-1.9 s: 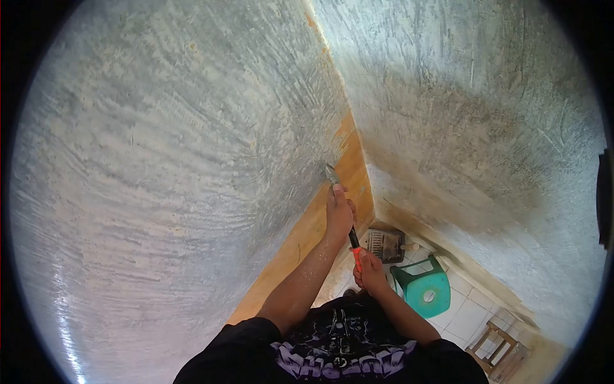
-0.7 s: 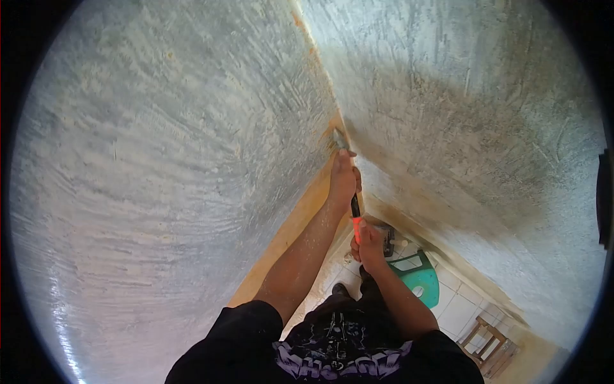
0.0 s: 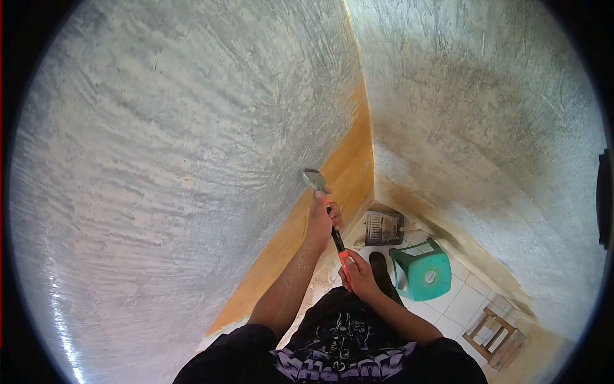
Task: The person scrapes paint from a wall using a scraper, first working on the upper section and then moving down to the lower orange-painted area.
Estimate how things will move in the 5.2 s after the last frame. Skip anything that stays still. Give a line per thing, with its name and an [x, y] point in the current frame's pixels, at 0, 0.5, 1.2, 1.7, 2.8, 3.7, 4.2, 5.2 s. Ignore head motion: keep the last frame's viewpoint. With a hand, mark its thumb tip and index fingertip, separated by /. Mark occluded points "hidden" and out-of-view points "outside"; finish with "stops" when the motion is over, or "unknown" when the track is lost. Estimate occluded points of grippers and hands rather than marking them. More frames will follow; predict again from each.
scraper with orange and black handle: [335, 231] [334, 226] [341, 212] [352, 202] [348, 213] [353, 205] [360, 196] [357, 207]
left hand: [318, 192]/[332, 194] [320, 186]/[334, 191] [329, 170]/[343, 176] [338, 159]/[350, 165] [332, 170]/[345, 173] [340, 157]/[349, 162] [346, 150]/[357, 155] [360, 168]/[356, 169]
right hand: [345, 259]/[340, 251] [346, 251]/[338, 243] [352, 241]/[340, 237] [363, 231]/[349, 229] [359, 236]/[347, 236] [361, 226]/[347, 226] [371, 219]/[357, 220] [368, 231]/[350, 237]

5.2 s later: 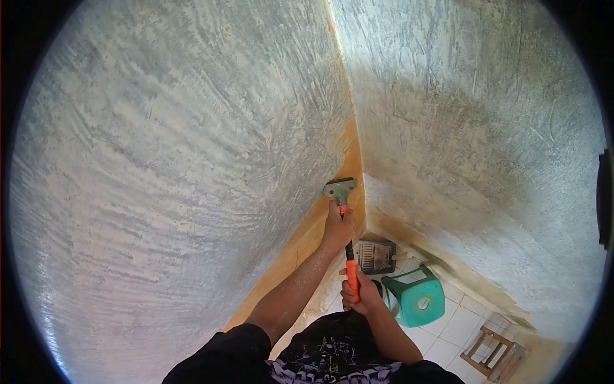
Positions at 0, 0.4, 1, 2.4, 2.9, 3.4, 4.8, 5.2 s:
scraper with orange and black handle: [348, 244] [349, 244] [354, 242] [356, 240] [365, 230] [368, 225] stops
left hand: [351, 205]/[347, 206] [352, 201]/[350, 203] [356, 197]/[355, 199] [354, 198]/[354, 199] [351, 195]/[353, 201] [355, 193]/[357, 197] [354, 189]/[355, 190] [353, 188]/[353, 188]
right hand: [359, 266]/[342, 272] [359, 263]/[342, 271] [365, 260]/[349, 269] [370, 260]/[355, 270] [381, 244]/[373, 260] [386, 238]/[380, 256] [381, 240]/[376, 259] [379, 238]/[374, 255]

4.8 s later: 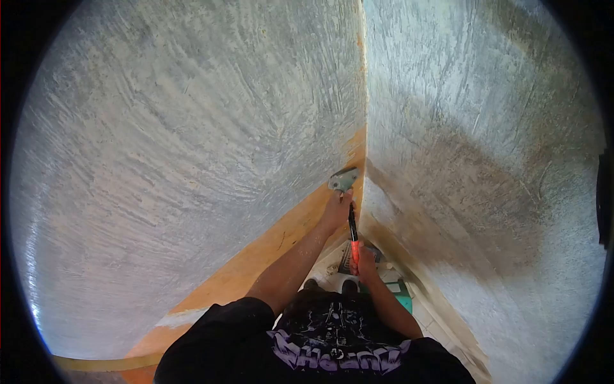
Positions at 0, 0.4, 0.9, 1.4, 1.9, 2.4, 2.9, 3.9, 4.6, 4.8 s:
scraper with orange and black handle: [352, 224] [352, 222] [352, 226] [353, 219] [352, 222] [348, 231] [342, 234] [337, 237] [343, 230] [347, 226]
left hand: [350, 190]/[351, 191] [349, 188]/[350, 189] [349, 191]/[350, 195] [350, 186]/[351, 190] [351, 187]/[352, 195] [348, 195]/[348, 203] [332, 207]/[336, 211] [321, 214]/[326, 219] [319, 210]/[326, 211] [319, 209]/[328, 207]
right hand: [363, 243]/[353, 259] [361, 240]/[353, 255] [362, 243]/[354, 258] [362, 238]/[353, 257] [362, 241]/[353, 258] [358, 245]/[348, 262] [356, 251]/[353, 267] [356, 252]/[355, 266] [360, 244]/[368, 253] [367, 238]/[376, 243]

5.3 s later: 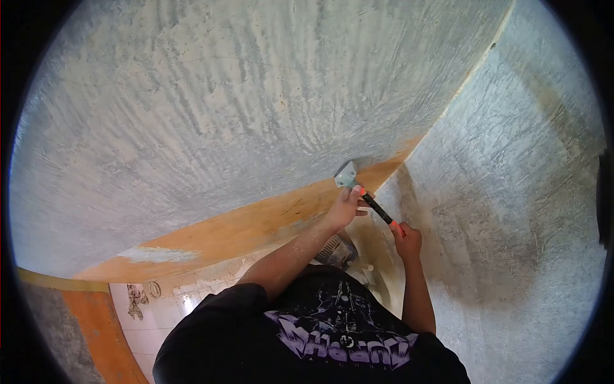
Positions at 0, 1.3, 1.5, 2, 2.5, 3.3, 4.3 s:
scraper with orange and black handle: [378, 209] [373, 207] [367, 208] [346, 212] [316, 225] [262, 258] [324, 217]
left hand: [357, 187]/[363, 189] [349, 188]/[356, 194] [344, 189]/[351, 195] [320, 195]/[330, 199] [291, 205]/[299, 204] [235, 236]/[248, 234] [302, 204]/[312, 206]
right hand: [389, 226]/[396, 233] [389, 223]/[400, 228] [383, 224]/[395, 228] [367, 227]/[381, 232] [340, 247]/[347, 243] [287, 275]/[287, 283] [355, 232]/[351, 233]

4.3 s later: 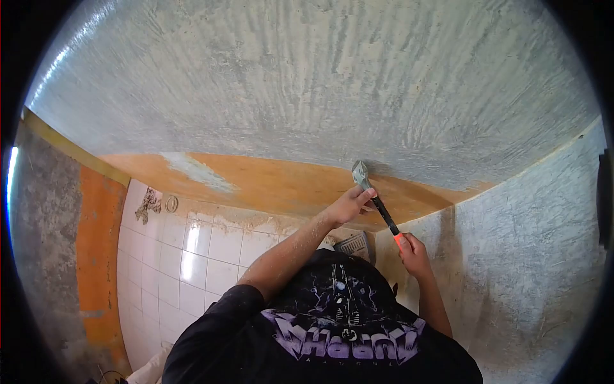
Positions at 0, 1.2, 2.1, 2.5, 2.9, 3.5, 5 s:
scraper with orange and black handle: [383, 211] [376, 214] [373, 214] [371, 214] [365, 215] [378, 215] [367, 213]
left hand: [372, 189]/[377, 196] [363, 189]/[370, 193] [362, 189]/[369, 195] [360, 189]/[366, 196] [355, 189]/[361, 195] [369, 189]/[374, 195] [358, 188]/[364, 196]
right hand: [402, 239]/[396, 238] [391, 237]/[390, 238] [389, 239]/[389, 240] [386, 239]/[385, 242] [379, 241]/[378, 243] [394, 242]/[393, 243] [382, 241]/[379, 242]

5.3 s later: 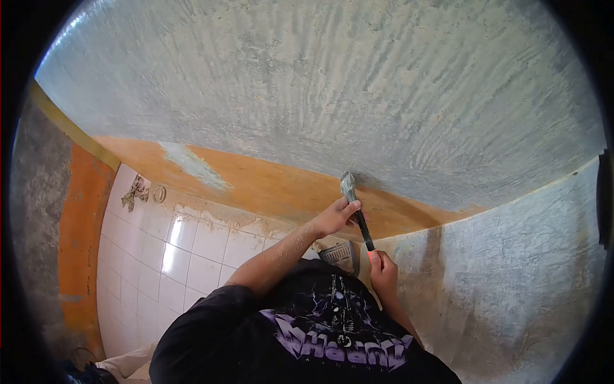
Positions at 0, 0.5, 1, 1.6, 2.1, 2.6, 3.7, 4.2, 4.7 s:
scraper with orange and black handle: [364, 227] [313, 204] [360, 224] [366, 226] [360, 222] [350, 220] [358, 227] [355, 228] [349, 222]
left hand: [358, 201]/[362, 210] [297, 176]/[306, 179] [354, 200]/[356, 208] [360, 202]/[362, 210] [353, 199]/[357, 206] [342, 196]/[346, 202] [351, 202]/[354, 210] [345, 200]/[350, 205] [340, 197]/[347, 201]
right hand: [374, 254]/[372, 255] [332, 226]/[335, 230] [373, 257]/[369, 253] [377, 258]/[375, 254] [374, 253]/[372, 249] [365, 250]/[363, 247] [369, 258]/[367, 255] [365, 255]/[365, 251] [363, 253]/[362, 250]

